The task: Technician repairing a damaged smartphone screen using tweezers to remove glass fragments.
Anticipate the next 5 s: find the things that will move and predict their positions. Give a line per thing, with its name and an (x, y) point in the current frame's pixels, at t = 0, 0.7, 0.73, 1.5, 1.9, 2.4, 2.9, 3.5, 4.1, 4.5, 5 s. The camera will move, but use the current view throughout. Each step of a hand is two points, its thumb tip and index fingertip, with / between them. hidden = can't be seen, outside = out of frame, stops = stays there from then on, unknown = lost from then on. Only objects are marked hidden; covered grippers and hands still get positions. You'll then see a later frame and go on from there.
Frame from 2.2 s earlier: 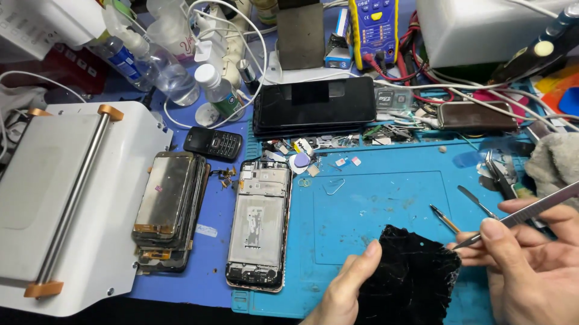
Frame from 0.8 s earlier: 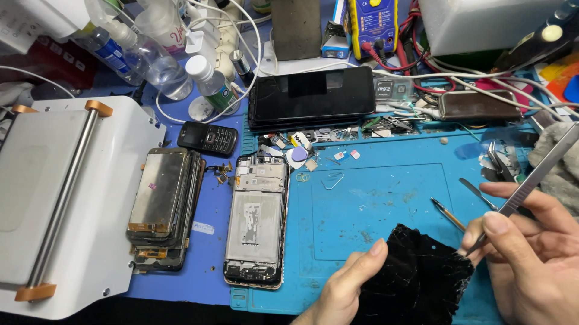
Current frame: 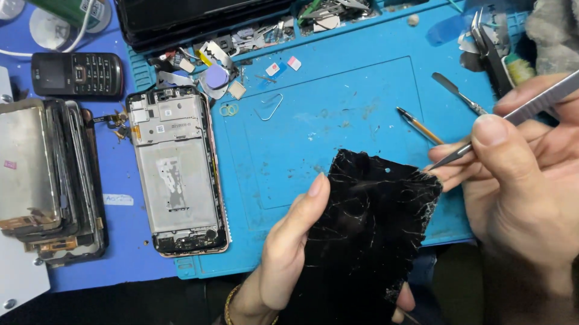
cracked black phone screen: (364, 251) (363, 244) (363, 244) (356, 244) (360, 247) (356, 242) (361, 244) (357, 241) (363, 247) (366, 252) (364, 257)
straight silver tweezers: (519, 116) (513, 122) (512, 122) (517, 115) (521, 124) (513, 156) (509, 152) (518, 153) (521, 155) (519, 158) (513, 150)
left hand: (316, 171)/(406, 211) (319, 174)/(404, 215) (320, 174)/(404, 214) (317, 168)/(400, 206) (318, 172)/(404, 209) (313, 166)/(400, 205) (317, 175)/(401, 225) (312, 168)/(404, 204) (318, 183)/(402, 223) (324, 186)/(399, 194) (312, 190)/(389, 203)
right hand: (491, 123)/(506, 104) (494, 129)/(501, 116) (494, 130)/(501, 117) (502, 126)/(501, 111) (507, 135)/(509, 138) (510, 156)/(494, 152) (504, 148)/(510, 132) (501, 151)/(510, 131) (497, 151)/(514, 125) (495, 153)/(515, 133) (485, 148)/(496, 123)

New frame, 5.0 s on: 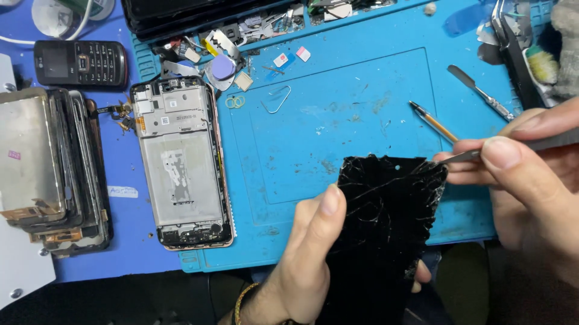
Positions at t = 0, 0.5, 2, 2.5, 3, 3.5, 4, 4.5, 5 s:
cracked black phone screen: (378, 253) (366, 243) (368, 246) (364, 236) (364, 239) (370, 216) (346, 231) (332, 221) (372, 224)
straight silver tweezers: (536, 145) (532, 129) (535, 126) (535, 115) (537, 134) (503, 107) (512, 113) (449, 145) (477, 124)
left hand: (326, 183)/(404, 198) (319, 159)/(411, 205) (323, 169)/(413, 220) (317, 162)/(408, 205) (317, 168)/(412, 212) (319, 166)/(373, 158) (291, 162)/(394, 171) (272, 157)/(383, 155) (316, 175)/(399, 200)
right hand: (506, 143)/(518, 116) (497, 131)/(510, 107) (497, 129)/(513, 100) (554, 110)/(526, 109) (538, 136)/(525, 119) (426, 170)/(436, 146) (439, 147)/(441, 145) (421, 180)/(419, 150) (433, 152)/(435, 156)

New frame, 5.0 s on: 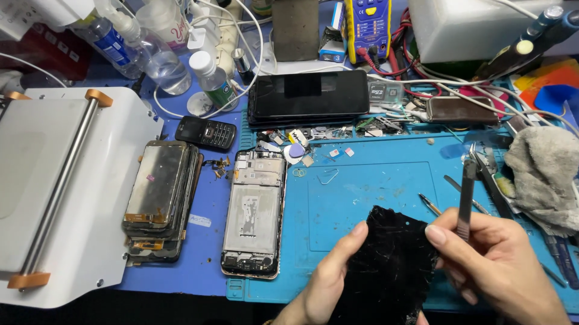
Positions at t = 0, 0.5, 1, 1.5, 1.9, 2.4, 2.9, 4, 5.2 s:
cracked black phone screen: (388, 278) (363, 213) (326, 223) (318, 214) (316, 213) (316, 211) (315, 210) (318, 211) (329, 213)
straight silver tweezers: (464, 215) (470, 216) (423, 241) (479, 225) (470, 248) (498, 314) (496, 311) (474, 314) (463, 310)
left hand: (351, 228)/(410, 253) (333, 233)/(377, 219) (363, 248)/(345, 176) (356, 213)/(349, 175) (358, 214)/(353, 180) (355, 214)/(352, 180) (353, 213)/(351, 183) (351, 215)/(355, 183) (368, 226)/(367, 206)
right hand: (435, 231)/(436, 235) (459, 208)/(451, 221) (407, 242)/(403, 249) (451, 226)/(462, 216) (452, 246)/(464, 241) (484, 304)/(479, 291) (504, 308)/(461, 277) (489, 317)/(458, 291) (475, 316)/(455, 288)

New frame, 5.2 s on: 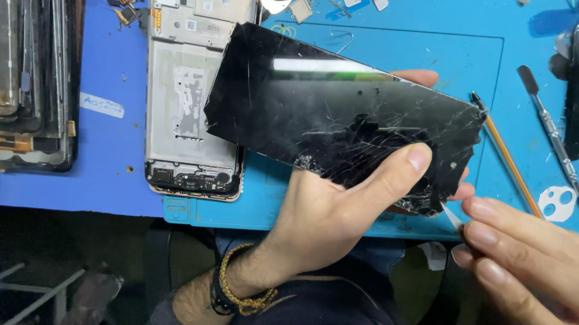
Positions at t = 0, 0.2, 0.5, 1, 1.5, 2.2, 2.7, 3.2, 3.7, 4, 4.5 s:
cracked black phone screen: (342, 122) (341, 123) (335, 123) (328, 120) (323, 137) (329, 134) (328, 135) (323, 142) (329, 137) (330, 136) (339, 132)
straight silver tweezers: (484, 258) (480, 257) (478, 258) (470, 243) (473, 234) (480, 239) (485, 242) (500, 254) (530, 248) (493, 245) (487, 244)
left hand: (416, 156)/(420, 116) (414, 158)/(421, 125) (417, 157)/(422, 110) (418, 152)/(410, 76) (420, 160)/(400, 81) (422, 166)/(408, 87) (425, 165)/(403, 77) (427, 166)/(401, 80) (425, 162)/(403, 74) (423, 161)/(405, 69) (427, 164)/(411, 80)
right hand: (497, 265)/(483, 233) (483, 255)/(467, 220) (471, 245)/(461, 211) (460, 232)/(460, 201) (464, 232)/(464, 202) (476, 238)/(462, 205) (460, 225)/(488, 210) (468, 219)/(510, 215) (489, 222)/(514, 223) (478, 250)/(497, 222) (482, 259)/(484, 226)

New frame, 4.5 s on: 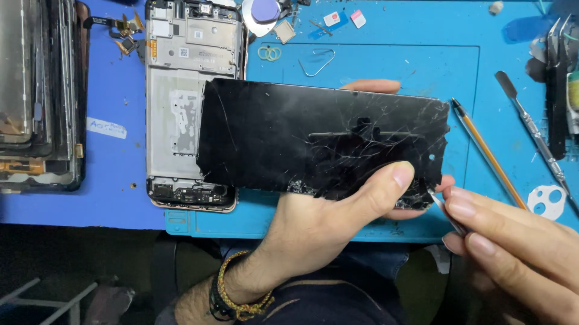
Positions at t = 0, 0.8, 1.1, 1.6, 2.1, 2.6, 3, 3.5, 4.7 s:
cracked black phone screen: (322, 144) (308, 153) (306, 153) (301, 156) (307, 151) (311, 150) (314, 144) (304, 148) (316, 146)
straight silver tweezers: (474, 246) (476, 242) (457, 241) (467, 236) (459, 236) (459, 248) (468, 237) (482, 235) (475, 239)
left hand: (403, 172)/(387, 94) (398, 171)/(368, 84) (398, 166)/(368, 80) (396, 167)/(362, 82) (398, 165)/(367, 80) (401, 168)/(377, 81) (400, 167)/(383, 80) (393, 167)/(370, 83) (401, 171)/(383, 83)
right hand: (472, 260)/(468, 228) (451, 231)/(480, 219) (427, 231)/(457, 213) (444, 216)/(476, 212) (432, 220)/(463, 211) (440, 249)/(454, 218) (453, 242)/(473, 213) (455, 229)/(479, 210) (457, 252)/(472, 216)

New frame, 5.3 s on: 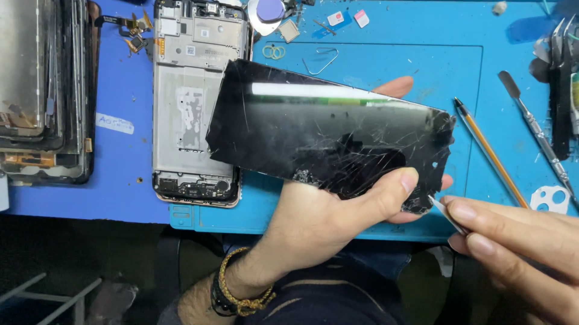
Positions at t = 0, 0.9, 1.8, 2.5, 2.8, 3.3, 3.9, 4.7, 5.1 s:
cracked black phone screen: (329, 137) (319, 148) (312, 151) (304, 156) (306, 155) stops
straight silver tweezers: (474, 246) (457, 234) (465, 243) (493, 251) (484, 253) (460, 242) (495, 256) (462, 246) (469, 245)
left hand: (411, 180)/(402, 88) (411, 177)/(397, 93) (405, 171)/(386, 86) (400, 169)/(371, 80) (403, 169)/(378, 82) (407, 171)/(390, 85) (403, 168)/(384, 81) stops
right hand: (472, 246)/(459, 224) (456, 239)/(454, 214) (437, 237)/(460, 208) (452, 220)/(489, 208) (446, 235)/(466, 203) (441, 231)/(453, 209) (457, 230)/(477, 203) (438, 223)/(465, 206) (443, 235)/(472, 215)

